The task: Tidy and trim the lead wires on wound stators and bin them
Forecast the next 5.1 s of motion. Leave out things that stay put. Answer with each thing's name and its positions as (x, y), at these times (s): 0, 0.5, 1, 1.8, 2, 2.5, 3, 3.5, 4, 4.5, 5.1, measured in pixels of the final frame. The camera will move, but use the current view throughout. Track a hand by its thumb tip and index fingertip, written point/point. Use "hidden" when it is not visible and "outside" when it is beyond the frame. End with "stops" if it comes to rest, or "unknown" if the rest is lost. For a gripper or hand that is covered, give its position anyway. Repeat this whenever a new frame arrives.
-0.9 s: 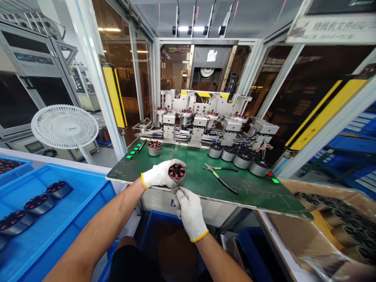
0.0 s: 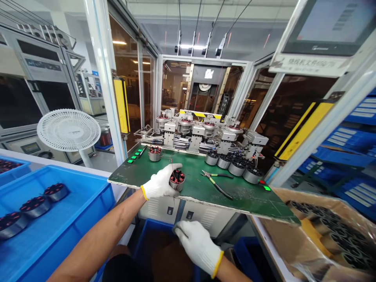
left hand: (177, 196)/(180, 167) (181, 190)/(182, 170) (179, 189)/(183, 172) (178, 185)/(181, 173) (178, 188)/(184, 174) (179, 188)/(183, 174) (180, 186)/(183, 174) (179, 184)/(183, 177) (175, 186)/(185, 186) (178, 188)/(183, 189) (173, 193)/(181, 193)
right hand: (178, 228)/(178, 234) (193, 179)/(187, 173) (195, 191)/(192, 190) (162, 200)/(155, 193) (178, 208)/(174, 208) (187, 166)/(182, 166) (184, 163)/(178, 162) (185, 197)/(181, 203) (181, 192)/(180, 193) (188, 185)/(187, 182) (188, 182)/(186, 180)

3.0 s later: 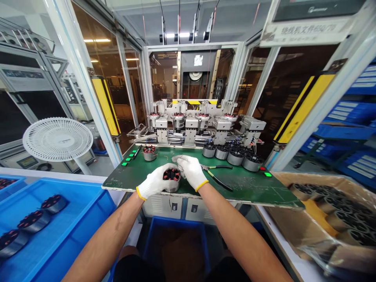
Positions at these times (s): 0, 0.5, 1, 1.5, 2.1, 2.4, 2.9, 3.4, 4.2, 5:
left hand: (176, 183)/(179, 170) (175, 181)/(179, 174) (170, 184)/(182, 183) (174, 186)/(179, 186) (168, 193)/(176, 191) (179, 163)/(184, 166) (176, 174)/(180, 175) (175, 185)/(179, 180) (177, 181)/(179, 178) (177, 186)/(179, 176)
right hand: (178, 159)/(173, 158) (181, 194)/(179, 201) (176, 190)/(176, 191) (185, 181)/(184, 178) (185, 178)/(183, 176) (184, 191)/(184, 190) (182, 194)/(180, 191) (175, 193)/(179, 196) (181, 190)/(181, 188) (192, 186)/(189, 185)

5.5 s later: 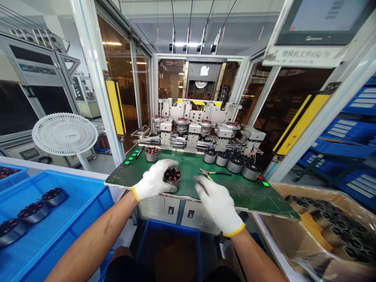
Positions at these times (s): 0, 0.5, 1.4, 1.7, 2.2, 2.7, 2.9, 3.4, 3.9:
left hand: (176, 185)/(179, 163) (169, 186)/(172, 168) (169, 187)/(173, 169) (170, 188)/(173, 169) (171, 187)/(173, 169) (170, 188)/(173, 169) (169, 189)/(173, 170) (169, 188)/(173, 170) (164, 187)/(174, 173)
right hand: (198, 183)/(193, 180) (163, 201)/(160, 184) (176, 178)/(171, 189) (176, 185)/(178, 185) (174, 187)/(174, 179) (178, 180)/(176, 187) (173, 187)/(176, 184) (177, 186)/(175, 180) (172, 191)/(170, 198)

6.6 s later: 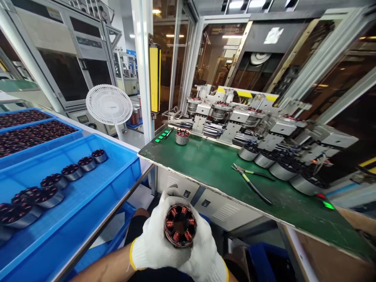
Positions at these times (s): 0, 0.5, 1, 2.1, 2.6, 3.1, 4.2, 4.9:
copper-wound stator: (180, 226) (184, 234) (187, 242) hidden (175, 250) hidden (169, 257) (174, 263)
green-handled cutting pliers: (248, 178) (248, 178) (248, 178) (215, 253) (209, 260) (206, 266) (211, 261) (206, 251)

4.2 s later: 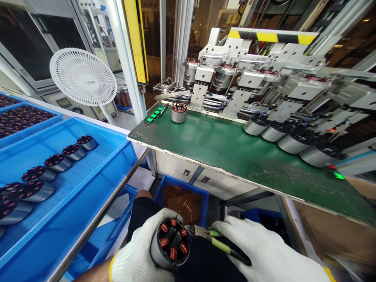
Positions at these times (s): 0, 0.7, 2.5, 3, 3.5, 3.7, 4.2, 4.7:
copper-wound stator: (171, 243) (176, 251) (53, 172) hidden hidden hidden hidden hidden
copper-wound stator: (179, 113) (179, 113) (179, 113) (179, 113) (179, 113) (179, 113) (183, 118) (208, 150)
green-handled cutting pliers: (215, 240) (209, 231) hidden hidden (241, 147) (244, 149) (276, 155) outside
left hand: (161, 276)/(176, 221) (176, 281)/(180, 227) (68, 173)/(50, 165) (101, 156)/(96, 154) (98, 135)/(91, 130) (139, 112)/(135, 97) (190, 123)/(184, 118) (217, 160)/(215, 153)
right hand: (238, 253)/(214, 225) (242, 248)/(208, 210) unknown

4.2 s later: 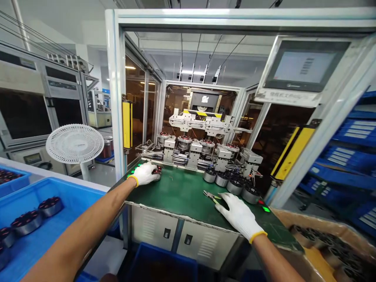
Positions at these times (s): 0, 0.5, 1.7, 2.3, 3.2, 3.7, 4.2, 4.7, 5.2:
copper-wound stator: (156, 172) (174, 199) (181, 194) (180, 193) (180, 193) (172, 198) stops
green-handled cutting pliers: (213, 198) (224, 206) stops
left hand: (160, 177)/(156, 173) (178, 207)/(177, 201) (187, 192)/(187, 194) (185, 193)/(185, 194) (185, 193)/(187, 193) (173, 206)/(176, 195) (175, 187)/(182, 183) (171, 188)/(175, 186) (169, 187)/(164, 183)
right hand: (219, 205)/(221, 196) (185, 201)/(181, 199) (199, 189)/(197, 187) (192, 183)/(192, 183) (201, 192)/(201, 201) (205, 182)/(205, 187) (194, 186)/(194, 189) (192, 193)/(192, 184) (194, 184)/(197, 174)

